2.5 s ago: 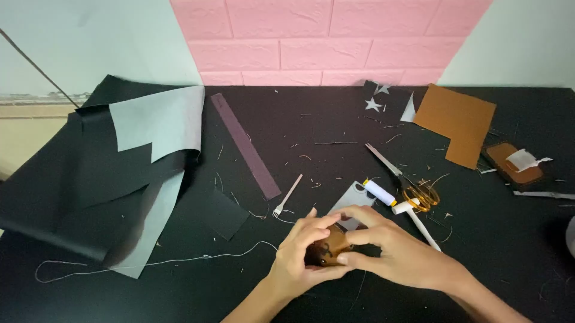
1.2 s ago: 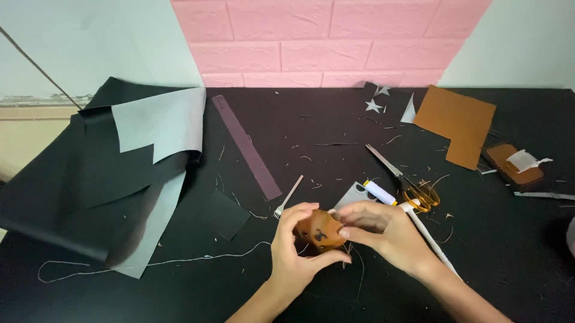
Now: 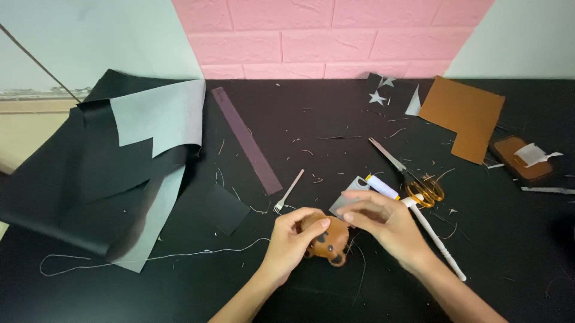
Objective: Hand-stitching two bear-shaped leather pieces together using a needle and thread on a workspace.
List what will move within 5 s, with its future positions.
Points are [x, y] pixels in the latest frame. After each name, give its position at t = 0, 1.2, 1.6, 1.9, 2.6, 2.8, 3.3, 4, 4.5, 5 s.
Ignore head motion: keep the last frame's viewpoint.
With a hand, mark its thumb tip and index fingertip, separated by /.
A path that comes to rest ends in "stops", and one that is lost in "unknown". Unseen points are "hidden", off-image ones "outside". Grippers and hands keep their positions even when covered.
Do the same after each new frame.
brown leather bear-shaped pieces: [327, 239] [300, 221] [304, 222] [305, 224] [309, 229] [314, 231] [319, 241] [325, 245] [338, 251] [341, 255]
sewing needle with thread: hidden [340, 234] [340, 234] [341, 237] [367, 247] [411, 217] [405, 191] [356, 240] [355, 258] [358, 265]
left hand: [328, 221]/[331, 221] [302, 205]/[303, 200] [305, 206]/[307, 202] [306, 208]/[308, 205] [312, 215]/[314, 209] [316, 218]/[319, 206] [322, 228]/[327, 217] [337, 245]/[338, 244] [344, 257]/[343, 258] [346, 262]/[348, 262]
right hand: [345, 217]/[340, 197] [384, 262]/[377, 258] [356, 243]/[346, 237] [355, 236]/[337, 226] [384, 240]/[367, 241] [442, 209]/[434, 212] [423, 190]/[414, 188] [379, 243]/[361, 235] [388, 257]/[367, 253] [389, 264]/[373, 260]

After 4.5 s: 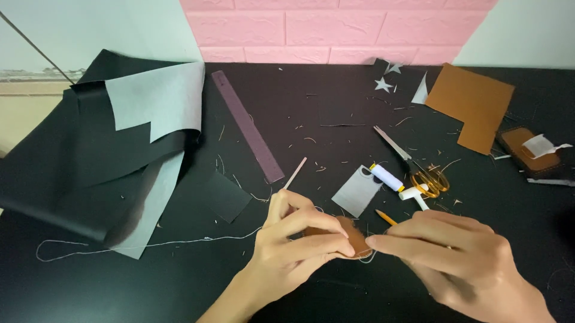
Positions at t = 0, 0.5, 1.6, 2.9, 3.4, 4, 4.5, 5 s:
brown leather bear-shaped pieces: [345, 239] [348, 243] [349, 242] [337, 259] [339, 262] [339, 266] stops
left hand: [350, 245]/[351, 246] [353, 250]/[355, 250] [342, 236]/[348, 246] [339, 238]/[348, 245] [347, 241]/[351, 240] [348, 242]/[354, 241] [346, 239]/[354, 231] [349, 239]/[351, 243]
right hand: [396, 246]/[375, 241] [397, 253]/[381, 248] [400, 253]/[370, 251] [376, 231]/[358, 242] [376, 236]/[361, 242] [382, 241]/[360, 240] [371, 232]/[364, 241] [367, 235]/[366, 243]

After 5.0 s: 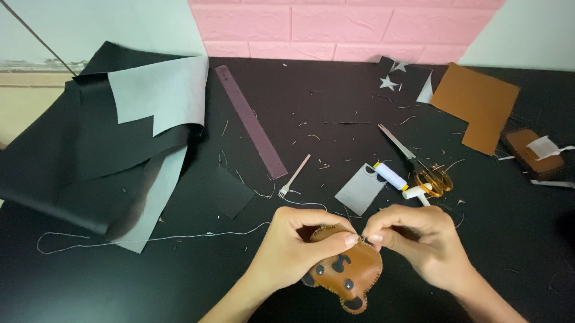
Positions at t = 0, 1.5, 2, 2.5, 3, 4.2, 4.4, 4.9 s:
brown leather bear-shaped pieces: [346, 266] [344, 259] [342, 246] [344, 246] [336, 237] [352, 258] [348, 253] [352, 248]
sewing needle with thread: [364, 239] [354, 231] [341, 284] [366, 307] [391, 306] [439, 161] [393, 186] [372, 240]
left hand: [353, 238]/[356, 242] [348, 228]/[353, 228] [345, 219]/[347, 223] [342, 219]/[345, 215] [335, 212]/[338, 208] [354, 235]/[358, 230] [349, 232]/[355, 222] [356, 231]/[360, 227]
right hand: [372, 233]/[369, 242] [359, 233]/[357, 233] [369, 295]/[366, 308] outside outside/[450, 310] [458, 155]/[446, 155] [404, 196]/[399, 195] [386, 246]/[378, 253]

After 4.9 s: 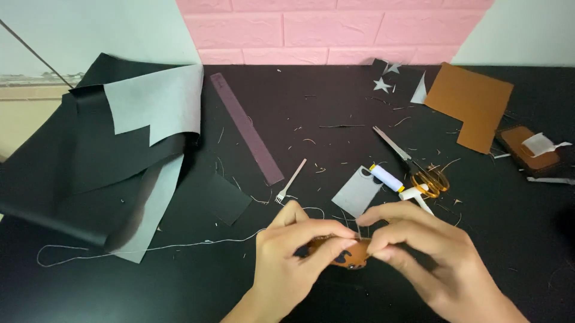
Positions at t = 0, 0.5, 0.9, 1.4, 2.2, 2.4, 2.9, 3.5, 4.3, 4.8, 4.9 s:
brown leather bear-shaped pieces: [345, 252] [351, 245] [354, 239] [349, 252] [352, 253] [363, 255] [357, 264] [345, 277] [350, 287] stops
sewing needle with thread: [365, 244] [363, 236] [403, 234] [378, 269] [375, 267] [373, 263] [366, 256] [357, 247] [362, 256] stops
left hand: [349, 236]/[352, 232] [343, 234]/[351, 236] [357, 240]/[350, 239] [353, 271]/[359, 263] [361, 260]/[359, 263] [363, 257]/[362, 264] [357, 252]/[349, 267] [350, 246]/[355, 249] [355, 255]/[361, 253] stops
right hand: [379, 249]/[371, 256] [393, 243]/[381, 238] [425, 228]/[418, 229] [412, 243]/[391, 263] [424, 277]/[390, 271] outside/[380, 263] [396, 229]/[376, 254] [368, 234]/[365, 254] [367, 243]/[373, 261] [378, 259]/[368, 258] [372, 257]/[359, 241]

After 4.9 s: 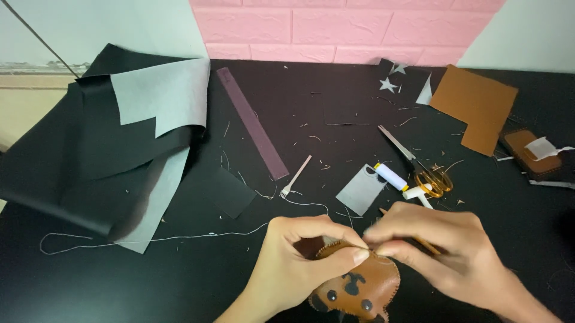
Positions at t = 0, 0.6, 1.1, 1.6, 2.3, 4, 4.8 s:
brown leather bear-shaped pieces: [358, 284] [361, 287] [360, 285] [354, 270] [352, 269] [345, 238] [342, 236]
sewing needle with thread: [371, 249] [373, 256] [371, 251] [358, 243] [357, 247] hidden [370, 311]
left hand: [364, 249]/[368, 244] [369, 257]/[371, 253] [367, 252]/[369, 248] [354, 236]/[359, 233] [354, 235]/[362, 235] [339, 212]/[341, 207] [335, 210]/[338, 208]
right hand: [381, 250]/[369, 235] [398, 249]/[388, 268] [387, 242]/[386, 260] [380, 233]/[350, 238] [365, 261]/[353, 257] unknown

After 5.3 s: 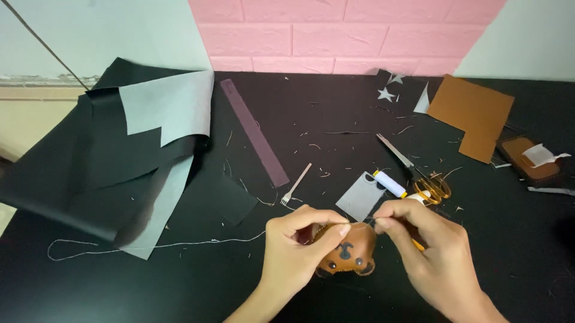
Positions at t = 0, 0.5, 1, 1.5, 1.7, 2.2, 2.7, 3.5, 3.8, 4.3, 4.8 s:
brown leather bear-shaped pieces: [348, 249] [347, 248] [352, 248] [364, 238] [365, 239] [365, 242] [369, 249] [365, 244] [363, 249] [356, 276] [355, 284]
sewing needle with thread: [371, 221] [360, 225] [362, 229] [383, 246] [384, 251] [384, 257] [386, 261] [378, 255] [375, 255] [367, 250] [359, 249]
left hand: [345, 227]/[348, 222] [352, 231]/[351, 221] [353, 232]/[353, 226] [354, 247]/[356, 246] [352, 252]/[356, 251] [363, 252]/[357, 253] [360, 257]/[361, 257] [351, 243]/[355, 251] [354, 242]/[354, 252] [357, 253]/[358, 255] [357, 250]/[357, 250]
right hand: [383, 222]/[376, 222] [376, 227]/[368, 223] [380, 227]/[372, 228] [402, 233]/[394, 243] [411, 235]/[396, 248] [413, 239]/[396, 250] [413, 246]/[400, 253] [419, 305]/[393, 251] [402, 280]/[387, 260] [386, 242]/[374, 250] [377, 238]/[368, 251]

